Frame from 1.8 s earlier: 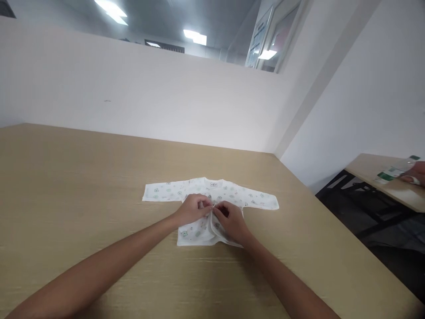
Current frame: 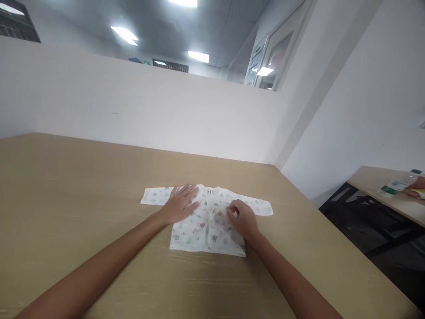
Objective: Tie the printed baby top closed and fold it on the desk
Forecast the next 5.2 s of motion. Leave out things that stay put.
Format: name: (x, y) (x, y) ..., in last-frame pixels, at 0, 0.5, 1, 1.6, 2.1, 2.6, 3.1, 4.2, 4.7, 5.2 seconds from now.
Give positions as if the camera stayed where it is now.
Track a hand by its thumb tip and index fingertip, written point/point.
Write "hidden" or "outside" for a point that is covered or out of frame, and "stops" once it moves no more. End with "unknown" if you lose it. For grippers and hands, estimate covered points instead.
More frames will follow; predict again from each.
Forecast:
white printed baby top: (209, 219) (209, 219) (210, 231) (208, 225) (208, 195) (208, 226) stops
left hand: (197, 203)/(199, 188) (183, 191)/(183, 187) (181, 196)/(179, 199) (171, 193)/(169, 196) (155, 193)/(147, 192) (194, 197)/(194, 197) (191, 195)/(195, 190) (152, 213)/(150, 209) unknown
right hand: (230, 208)/(233, 213) (233, 195)/(233, 194) (242, 205)/(245, 205) (247, 197)/(256, 200) (270, 195)/(268, 197) (241, 196)/(241, 199) (231, 198)/(227, 190) (272, 214)/(275, 215) (274, 221)/(273, 229) (275, 222)/(271, 222)

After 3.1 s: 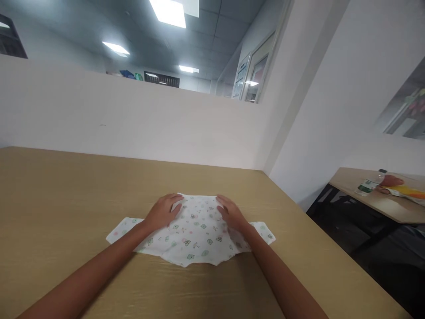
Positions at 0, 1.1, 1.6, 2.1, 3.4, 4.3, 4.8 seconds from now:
left hand: (181, 204)/(185, 199) (140, 225)/(138, 221) unknown
right hand: (221, 205)/(217, 197) (260, 218)/(264, 220) (261, 226)/(262, 233) (264, 226)/(260, 227) (191, 249)/(196, 243) (220, 204)/(220, 201) (221, 202)/(217, 195)

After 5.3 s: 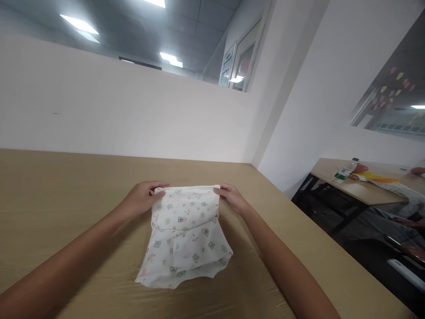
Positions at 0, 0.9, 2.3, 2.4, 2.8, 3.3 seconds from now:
white printed baby top: (185, 235) (186, 264) (187, 261) (190, 243) (186, 265) (185, 261)
right hand: (213, 190)/(212, 191) (213, 240)/(210, 237) (216, 234)/(212, 231) (220, 228)/(215, 228) (214, 295)/(211, 282) (196, 264)/(194, 238)

